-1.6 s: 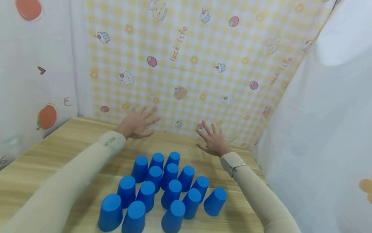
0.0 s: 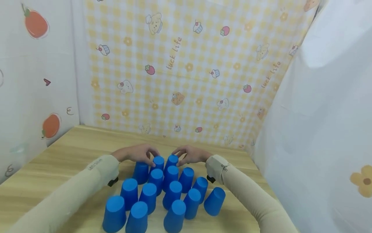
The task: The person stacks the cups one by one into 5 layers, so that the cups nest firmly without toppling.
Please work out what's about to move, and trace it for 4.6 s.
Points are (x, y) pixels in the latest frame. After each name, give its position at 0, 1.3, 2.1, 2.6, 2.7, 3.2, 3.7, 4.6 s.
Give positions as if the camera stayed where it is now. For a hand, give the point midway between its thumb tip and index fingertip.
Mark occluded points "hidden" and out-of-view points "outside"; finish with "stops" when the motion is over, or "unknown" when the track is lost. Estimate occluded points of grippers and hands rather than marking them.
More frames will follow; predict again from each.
blue plastic cup: (158, 163) (150, 145) stops
blue plastic cup: (171, 162) (167, 147) (162, 147) stops
blue plastic cup: (141, 172) (141, 172) (140, 171) (140, 170) (140, 170) (139, 156) (136, 143) (137, 144)
blue plastic cup: (186, 179) (186, 179) (186, 179) (186, 179) (186, 179) (186, 179) (186, 177) (178, 151)
left hand: (156, 161) (137, 144) (140, 164) (141, 165) (141, 165) (137, 150) (135, 137) (134, 137)
right hand: (171, 161) (167, 142) (163, 142) (173, 143) (177, 147) (187, 171) (186, 170) (179, 145)

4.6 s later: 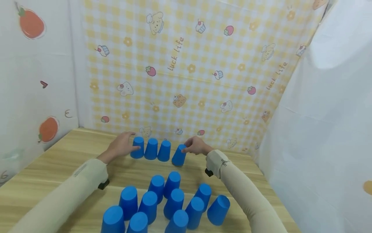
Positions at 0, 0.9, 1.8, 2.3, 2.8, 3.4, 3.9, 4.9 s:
blue plastic cup: (172, 184) (172, 184) (173, 182) (188, 168) (192, 157) stops
blue plastic cup: (128, 203) (128, 202) (129, 189) (128, 165) (122, 149) (124, 145) stops
left hand: (135, 141) (128, 189) (129, 179) (126, 156) (119, 141) (121, 137) (119, 139) (156, 180)
right hand: (181, 149) (179, 151) (173, 178) (188, 163) (192, 152) (190, 151) (193, 153) (201, 186)

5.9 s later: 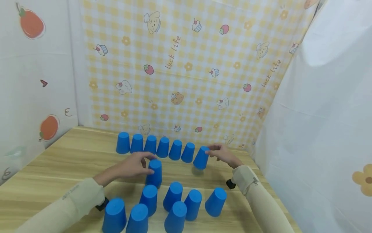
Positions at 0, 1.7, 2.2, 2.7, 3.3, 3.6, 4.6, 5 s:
blue plastic cup: (154, 173) (172, 133) stops
blue plastic cup: (201, 158) (185, 136) stops
blue plastic cup: (123, 143) (123, 143) (123, 143) (123, 143) (123, 143) (123, 143) (148, 109) (152, 113)
blue plastic cup: (148, 199) (148, 199) (149, 199) (146, 129) (142, 130) stops
blue plastic cup: (192, 205) (192, 205) (192, 205) (161, 131) (155, 132) stops
left hand: (153, 166) (170, 126) (156, 195) (144, 124) (143, 122) (143, 121) (142, 103) (147, 106)
right hand: (204, 150) (188, 129) (192, 200) (161, 126) (152, 125) (155, 124) (165, 179) (166, 180)

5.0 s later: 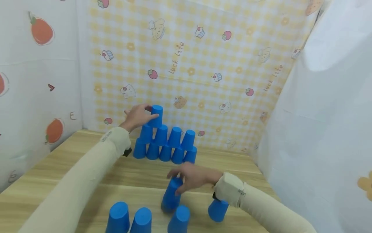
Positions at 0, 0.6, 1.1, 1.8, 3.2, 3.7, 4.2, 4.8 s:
blue plastic cup: (218, 210) (218, 210) (218, 210) (216, 207) (169, 120) stops
blue plastic cup: (172, 194) (186, 123) stops
blue plastic cup: (141, 221) (141, 221) (141, 221) (149, 204) (160, 96) (167, 100) (164, 100) (164, 99)
blue plastic cup: (179, 219) (179, 219) (179, 219) (179, 219) (179, 219) (179, 219) (179, 208) (183, 102)
left hand: (151, 110) (153, 184) (144, 217) (148, 195) (158, 85) (167, 91) (165, 90) (156, 126)
right hand: (169, 183) (184, 115) (193, 122) (221, 201) (169, 114) (176, 178) (180, 185) (185, 91)

